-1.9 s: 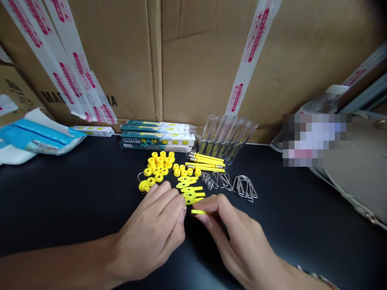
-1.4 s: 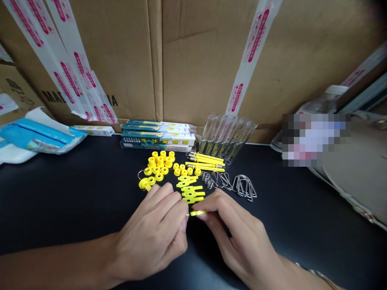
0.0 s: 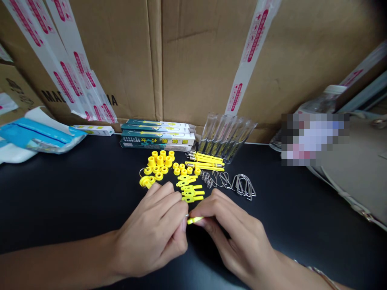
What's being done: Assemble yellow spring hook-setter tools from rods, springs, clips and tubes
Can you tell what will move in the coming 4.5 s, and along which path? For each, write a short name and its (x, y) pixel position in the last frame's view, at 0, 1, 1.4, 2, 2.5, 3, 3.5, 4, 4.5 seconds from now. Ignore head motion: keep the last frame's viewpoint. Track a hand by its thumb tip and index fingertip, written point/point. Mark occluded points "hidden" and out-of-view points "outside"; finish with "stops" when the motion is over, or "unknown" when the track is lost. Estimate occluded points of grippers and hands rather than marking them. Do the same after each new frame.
flat yellow plastic clip: (195, 219) (197, 218) (192, 244) (211, 230) (216, 236) (219, 255) (219, 260) (220, 263) (222, 258)
left hand: (180, 214)/(180, 232) (180, 216)/(181, 235) (181, 218)/(181, 237) (180, 220)/(180, 238) (181, 220)/(180, 234) (180, 222)/(181, 236) (179, 222)/(181, 235) (179, 222)/(179, 243) (180, 223)/(180, 244)
right hand: (202, 219)/(193, 227) (207, 215)/(196, 227) (205, 234)/(189, 244) (199, 228)/(195, 230) (198, 225)/(194, 228) (200, 230)/(193, 229) (205, 233)/(192, 230) (204, 233)/(193, 232) (204, 234)/(194, 232)

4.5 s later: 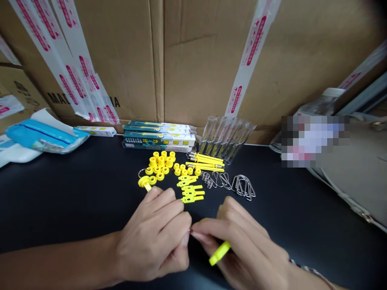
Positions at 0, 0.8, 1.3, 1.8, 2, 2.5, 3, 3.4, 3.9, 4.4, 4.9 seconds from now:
flat yellow plastic clip: (220, 253) (203, 224) (201, 229) (201, 236) (201, 237) (199, 237) (199, 237) (200, 237) (199, 234) (199, 232) (202, 220)
yellow rod with spring and hook: (147, 185) (148, 185) (151, 187) (153, 189) (153, 190) (154, 190) (154, 190) (154, 190) stops
left hand: (180, 221)/(180, 241) (180, 223)/(179, 241) (182, 225)/(183, 243) (183, 230)/(182, 245) (182, 231)/(182, 246) (182, 230)/(182, 247) (183, 230)/(181, 248) (182, 233)/(181, 250) (184, 228)/(181, 246) (184, 224)/(182, 239) (182, 221)/(182, 235)
right hand: (204, 230)/(194, 229) (211, 217)/(201, 229) (208, 219)/(200, 235) (218, 229)/(201, 237) (221, 235)/(201, 239) (224, 256)/(204, 243) (221, 257)/(202, 245) (229, 260)/(201, 242) unknown

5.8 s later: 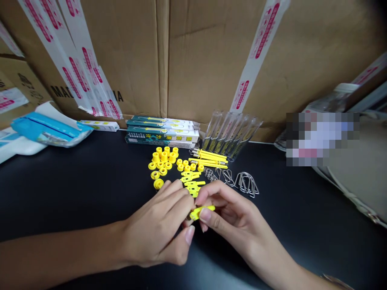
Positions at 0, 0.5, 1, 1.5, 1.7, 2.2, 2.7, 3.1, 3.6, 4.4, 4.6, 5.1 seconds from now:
flat yellow plastic clip: (202, 211) (207, 196) (205, 195) (202, 196) (202, 196) (206, 197) (213, 189) (214, 182) (226, 166) (239, 157) (239, 157) (243, 156)
yellow rod with spring and hook: (160, 186) (182, 200) (182, 199) (184, 196) (186, 198) (182, 196) (182, 199) (185, 199) (185, 188) (205, 181) (205, 179) (205, 174)
left hand: (185, 219)/(189, 230) (196, 202)/(195, 204) (193, 199)/(193, 206) (193, 199)/(193, 205) (193, 199)/(192, 208) (192, 197)/(195, 201) (194, 200)/(193, 203) (192, 203)/(199, 201) (191, 197)/(197, 181) (194, 206)/(202, 183) (198, 203)/(201, 177) (200, 198)/(195, 166)
right hand: (199, 210)/(198, 209) (203, 195)/(203, 196) (205, 200)/(198, 194) (208, 202)/(200, 201) (211, 200)/(201, 204) (209, 193)/(205, 209) (205, 192)/(207, 186) (214, 180)/(213, 179) (230, 166)/(226, 160) (240, 154)/(239, 149) (240, 154)/(239, 149) (242, 153)/(242, 149)

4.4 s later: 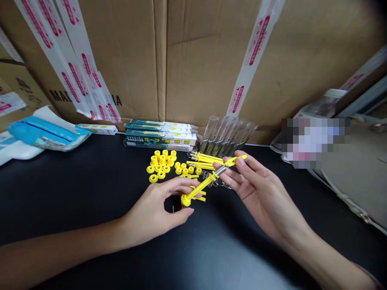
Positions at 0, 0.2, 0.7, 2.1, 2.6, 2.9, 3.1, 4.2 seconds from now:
flat yellow plastic clip: (235, 160) (235, 160) (239, 159) (253, 154) (256, 154) (254, 161) (257, 161) (247, 161)
yellow rod with spring and hook: (203, 184) (203, 183) (203, 177) (210, 179) (209, 175) (210, 171) (212, 172) (212, 175)
left hand: (192, 209)/(200, 187) (196, 207)/(198, 181) (198, 201)/(193, 170) (198, 203)/(192, 174) (192, 191)/(190, 179) (185, 177)/(190, 171) (187, 177)/(191, 177) (190, 194)/(193, 175)
right hand: (236, 158)/(235, 153) (236, 157)/(236, 153) (238, 157)/(239, 152) (252, 153)/(256, 149) (256, 152)/(260, 148) (255, 159)/(260, 156) (258, 160)/(261, 157) (245, 161)/(248, 154)

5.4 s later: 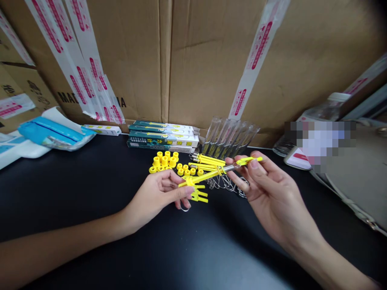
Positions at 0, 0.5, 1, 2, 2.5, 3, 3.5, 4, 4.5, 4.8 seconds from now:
flat yellow plastic clip: (249, 160) (248, 159) (249, 158) (252, 156) (244, 158) (239, 160) (227, 164) (234, 165) (251, 156) (255, 156)
yellow rod with spring and hook: (207, 176) (208, 175) (211, 178) (212, 178) (207, 184) (205, 186) (203, 185) (200, 191) (213, 194) (216, 194)
left hand: (198, 188)/(183, 188) (192, 175)/(188, 185) (201, 199)/(188, 190) (197, 203)/(194, 191) (202, 203)/(194, 204) (201, 204)/(191, 214) (195, 198)/(186, 213) (194, 210)/(179, 219) (197, 214)/(193, 221) (197, 214)/(202, 212)
right hand: (248, 160)/(252, 157) (246, 158)/(249, 157) (250, 157)/(252, 155) (252, 155)/(254, 152) (244, 155)/(241, 144) (237, 156)/(237, 156) (226, 163)/(215, 163) (223, 166)/(211, 167) (242, 158)/(228, 170) (249, 158)/(233, 169)

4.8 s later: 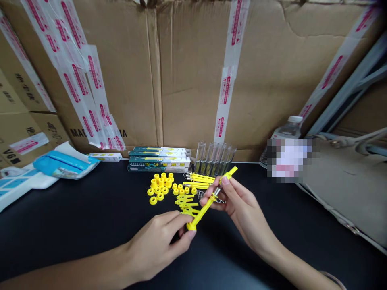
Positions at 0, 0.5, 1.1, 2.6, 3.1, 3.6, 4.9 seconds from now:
flat yellow plastic clip: (228, 175) (256, 159) (254, 154) (252, 153) (189, 198) (182, 207) (170, 190)
yellow rod with spring and hook: (204, 209) (244, 191) (241, 190) (237, 208) (207, 239) (208, 246) (203, 234)
clear plastic tube: (229, 160) (229, 160) (232, 163) (168, 180) (160, 179) (159, 179) (170, 187)
left hand: (191, 230)/(195, 228) (188, 227)/(195, 227) (187, 228)/(192, 236) (188, 201)/(184, 194) (173, 185)/(172, 183) (174, 191)/(173, 186) (188, 207)/(184, 197)
right hand: (223, 177)/(215, 186) (234, 162)/(247, 173) (225, 160)/(247, 165) (251, 152)/(255, 179) (188, 203)/(188, 224) (181, 212)/(182, 236) (183, 216)/(197, 199)

